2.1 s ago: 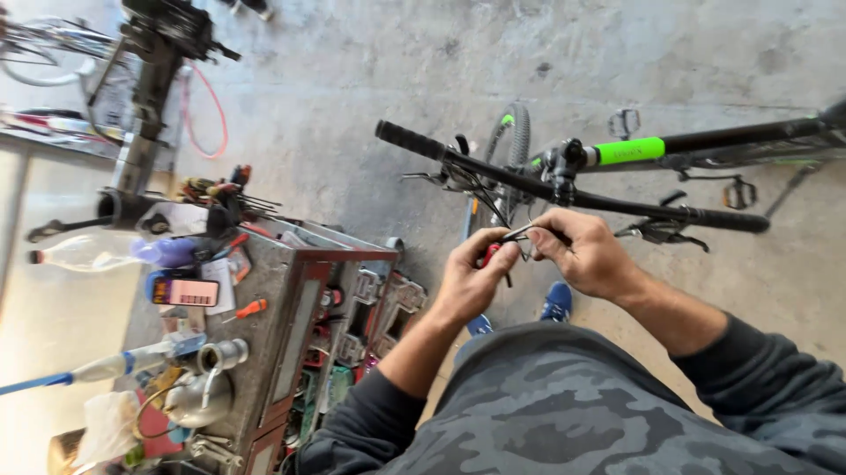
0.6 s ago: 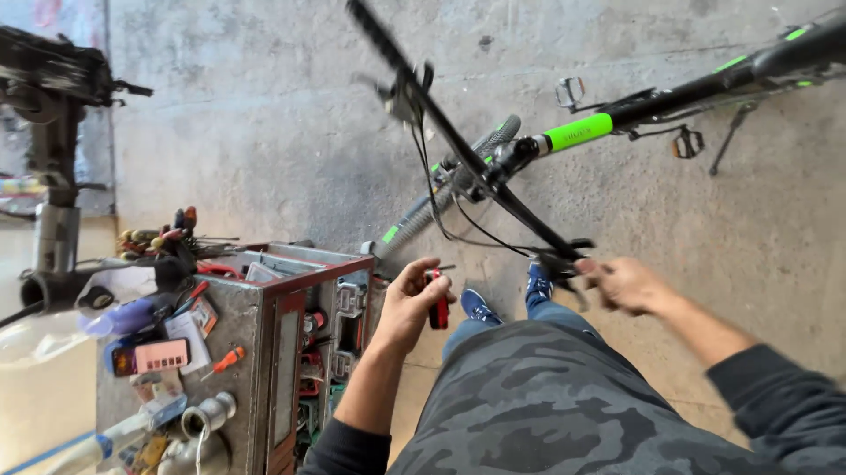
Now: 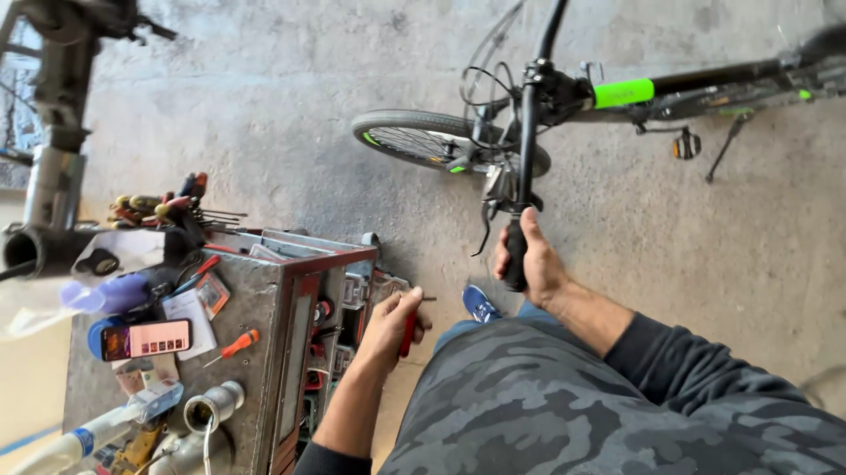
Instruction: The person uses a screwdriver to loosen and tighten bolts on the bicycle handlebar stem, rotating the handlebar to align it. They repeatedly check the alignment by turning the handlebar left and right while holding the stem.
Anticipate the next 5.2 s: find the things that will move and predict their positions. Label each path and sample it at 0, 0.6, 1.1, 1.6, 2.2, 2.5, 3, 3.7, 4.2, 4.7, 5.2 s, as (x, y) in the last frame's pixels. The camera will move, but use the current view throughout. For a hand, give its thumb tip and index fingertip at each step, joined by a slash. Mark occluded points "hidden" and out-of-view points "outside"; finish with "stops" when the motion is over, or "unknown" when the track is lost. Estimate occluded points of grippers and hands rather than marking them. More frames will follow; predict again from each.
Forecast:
black and green bicycle: (615, 94) (595, 90) (598, 78) (596, 74) (600, 82) (593, 86) (600, 100) (566, 96) (576, 77) (580, 90) (583, 83)
red folding hex key tool: (408, 330) (493, 247) (554, 236) (540, 225) (532, 228) (519, 228) (526, 225) (581, 59) outside outside outside
left hand: (419, 289)/(419, 306) (515, 266)/(500, 235) (509, 274)/(495, 279) (517, 266)/(509, 281) (518, 266)/(508, 282) (514, 264)/(501, 279) (510, 262)/(491, 271) (512, 248)/(495, 262) (515, 236)/(510, 254) (517, 247)/(511, 259) (522, 242)/(513, 254)
right hand: (531, 207)/(504, 238) (528, 268)/(523, 226) (543, 246)/(537, 236) (534, 236)/(533, 231) (524, 235)/(528, 227) (512, 243)/(531, 231) (508, 239)/(535, 238) (562, 72)/(597, 74) outside outside outside

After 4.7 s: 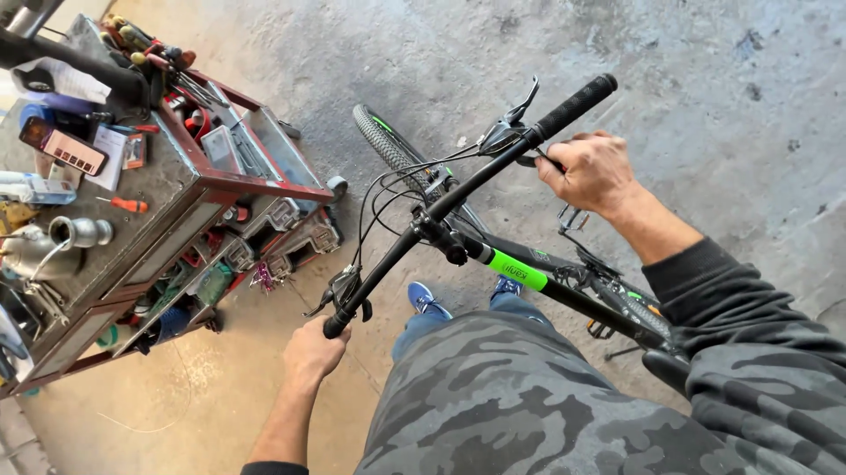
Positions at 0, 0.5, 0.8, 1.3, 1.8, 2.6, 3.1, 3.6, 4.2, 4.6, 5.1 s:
black and green bicycle: (512, 268) (515, 267) (518, 272) (521, 268) (514, 259) (510, 230) (515, 225) (522, 229) (535, 232) stops
red folding hex key tool: (555, 162) (554, 150) (566, 141) (606, 116) (581, 122) (430, 281) (343, 305) (324, 309) (486, 270) (498, 251) (498, 254)
left hand: (346, 333)/(339, 332) (352, 333)/(345, 330) (354, 329)/(348, 325) (375, 313)/(362, 310) (379, 298)/(356, 293) (435, 280)/(433, 278) (342, 283)/(358, 296) (319, 286)/(338, 291) (489, 260)/(491, 253) (489, 222)/(489, 221) (485, 226)/(490, 226)
right hand: (534, 158)/(566, 169) (541, 151)/(570, 158) (554, 147)/(574, 160) (593, 123)/(608, 135) (589, 88)/(578, 92) (477, 134)/(481, 121) (492, 31)/(503, 12) (499, 27)/(513, 16) (504, 20)/(521, 9) (513, 18)/(521, 12) (509, 27)/(519, 19)

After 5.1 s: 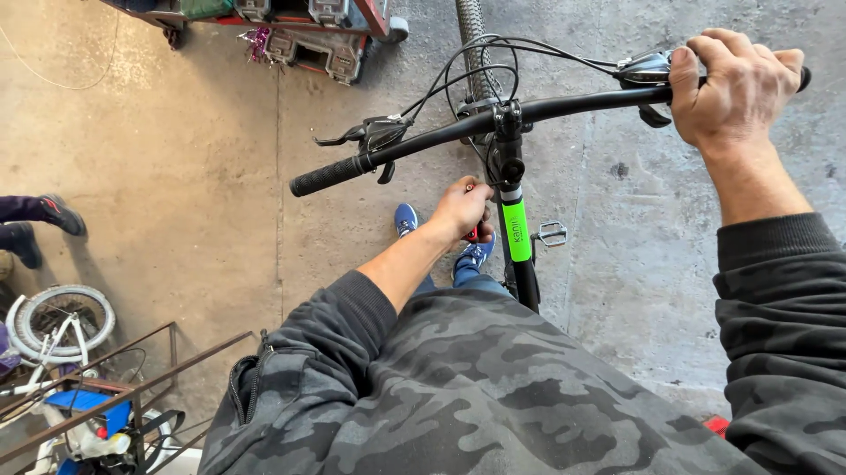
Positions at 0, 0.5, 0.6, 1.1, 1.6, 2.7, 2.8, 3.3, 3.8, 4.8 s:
black and green bicycle: (516, 227) (518, 228) (518, 226) (526, 234) (496, 220) (501, 219) (497, 211) (498, 177) (497, 205) (473, 205)
red folding hex key tool: (475, 222) (484, 226) (482, 225) (374, 198) (419, 24) (471, 23) (452, 5) (424, 227) (443, 180) (457, 171)
left hand: (485, 192)/(488, 194) (493, 188)/(493, 193) (490, 185)/(495, 193) (389, 146)/(392, 155) (438, 43)/(433, 20) (480, 42)/(475, 26) (475, 9)/(467, 5) (445, 240)/(445, 217) (465, 189)/(456, 192) (459, 189)/(460, 169)
right hand: (679, 48)/(690, 45) (686, 51)/(693, 49) (687, 50)/(692, 49) (569, 166)/(590, 145) (495, 193)/(509, 178) (506, 226)/(517, 204) (499, 214)/(511, 192) (468, 174)/(493, 149) (515, 124)/(516, 135) (509, 123)/(503, 144)

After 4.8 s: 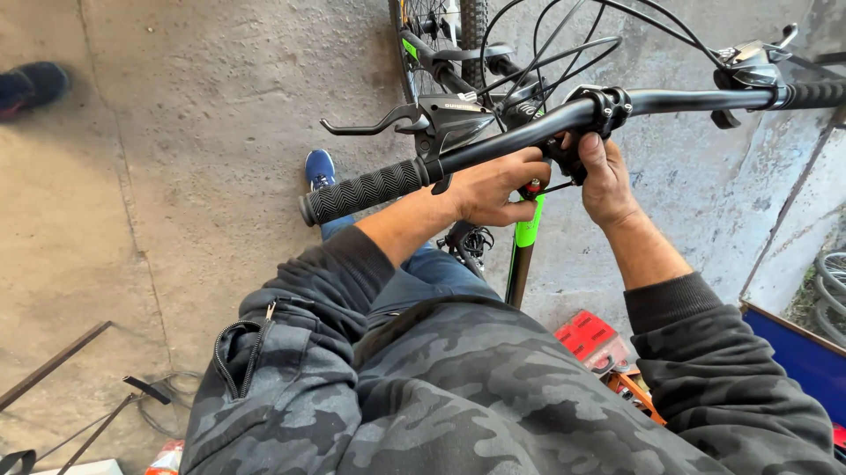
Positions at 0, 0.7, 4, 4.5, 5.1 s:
black and green bicycle: (529, 218) (531, 228) hidden hidden (552, 225)
left hand: (531, 208)/(538, 189) (551, 199)/(526, 185) (451, 161)/(433, 168) unknown

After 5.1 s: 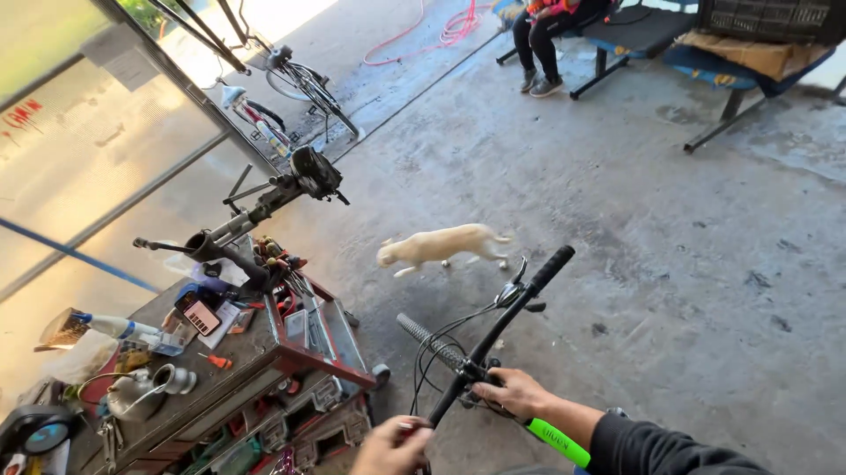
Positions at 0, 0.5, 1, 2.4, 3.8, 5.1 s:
black and green bicycle: (553, 438) (546, 462) (535, 465) (529, 450) (526, 452) (536, 448)
red folding hex key tool: hidden hidden hidden (498, 433) (520, 412) (533, 396)
left hand: (423, 436)/(423, 428) (477, 399)/(467, 386) (446, 420)/(426, 411) (468, 417)/(435, 398) (465, 416)/(431, 400) (480, 397)/(450, 383)
right hand: (479, 392)/(487, 394) (516, 408)/(510, 422) (538, 430)/(556, 439) (501, 437)/(495, 443) (499, 425)/(508, 430) (517, 408)/(526, 408)

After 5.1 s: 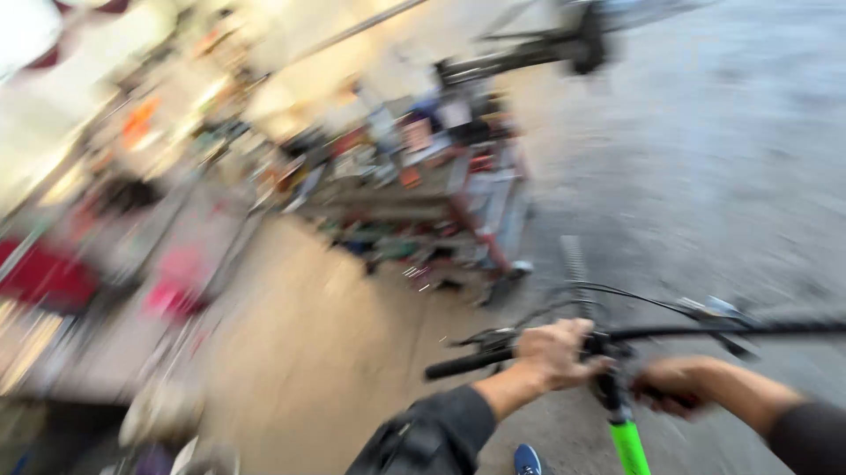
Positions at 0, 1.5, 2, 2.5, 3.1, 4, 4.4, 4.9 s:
black and green bicycle: (627, 442) (625, 465) outside (649, 464) (635, 429) (623, 446) (615, 436) (609, 457)
red folding hex key tool: (657, 395) (627, 398) hidden hidden hidden (658, 397) (687, 407) (663, 435)
left hand: (605, 359)/(582, 322) (600, 374)/(572, 326) (604, 377)/(578, 335) (620, 376)/(591, 330) (624, 360)/(603, 317) (605, 369)/(582, 319) (597, 352)/(580, 319) (598, 358)/(587, 336)
right hand: (630, 388)/(639, 397) (611, 409)/(613, 407) (650, 430)/(655, 423) (653, 399)/(656, 391) (666, 392)/(680, 384) (634, 402)/(633, 399) (664, 403)/(665, 401) (644, 385)/(646, 412)

